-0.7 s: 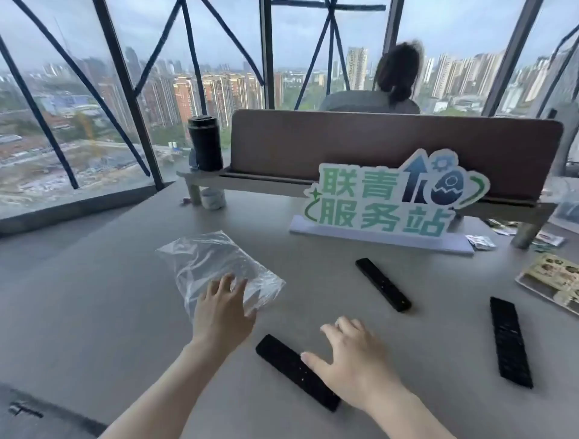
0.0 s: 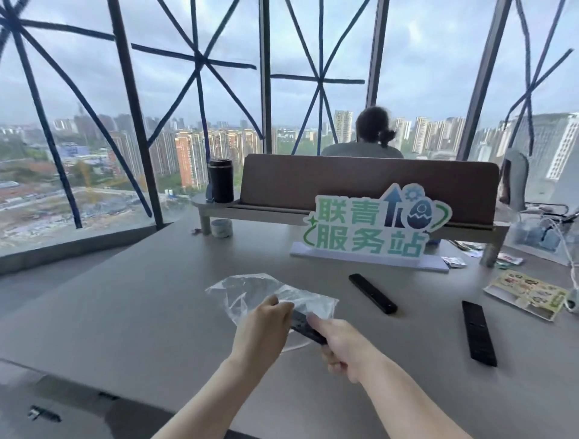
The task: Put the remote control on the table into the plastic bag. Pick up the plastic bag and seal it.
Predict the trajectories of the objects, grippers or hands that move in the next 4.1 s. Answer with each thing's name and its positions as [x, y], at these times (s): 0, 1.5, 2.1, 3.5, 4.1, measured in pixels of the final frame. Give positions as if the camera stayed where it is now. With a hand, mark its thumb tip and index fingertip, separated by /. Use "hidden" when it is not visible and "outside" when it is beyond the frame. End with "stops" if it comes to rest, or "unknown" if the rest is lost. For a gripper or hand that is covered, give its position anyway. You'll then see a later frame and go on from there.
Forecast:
clear plastic zip bag: [271, 303] [306, 320] [306, 325] [319, 287] [328, 353]
black remote control: [479, 332] [479, 332] [455, 335] hidden hidden
left hand: [287, 312]/[285, 320] [347, 305]/[352, 307] [331, 322]/[326, 337] [275, 244]/[276, 239] [312, 249]/[314, 239]
right hand: [308, 315]/[317, 335] [404, 349]/[398, 353] [457, 342]/[461, 355] [375, 253]/[366, 244] [388, 241]/[386, 239]

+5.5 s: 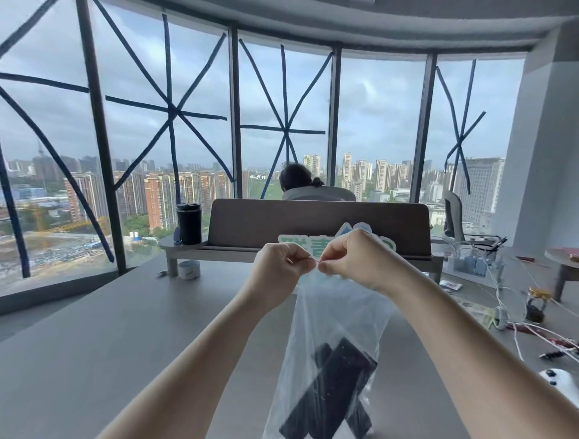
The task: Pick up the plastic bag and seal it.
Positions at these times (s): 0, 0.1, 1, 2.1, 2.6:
clear plastic zip bag: [330, 358] [328, 356] [316, 341] [252, 331] [206, 268]
left hand: [314, 262]/[315, 265] [315, 261]/[316, 263] [291, 250]/[295, 254] [204, 257]/[209, 258] [167, 262]/[170, 262]
right hand: [317, 266]/[320, 271] [318, 264]/[322, 270] [321, 259]/[326, 269] [300, 256]/[303, 267] [238, 265]/[237, 274]

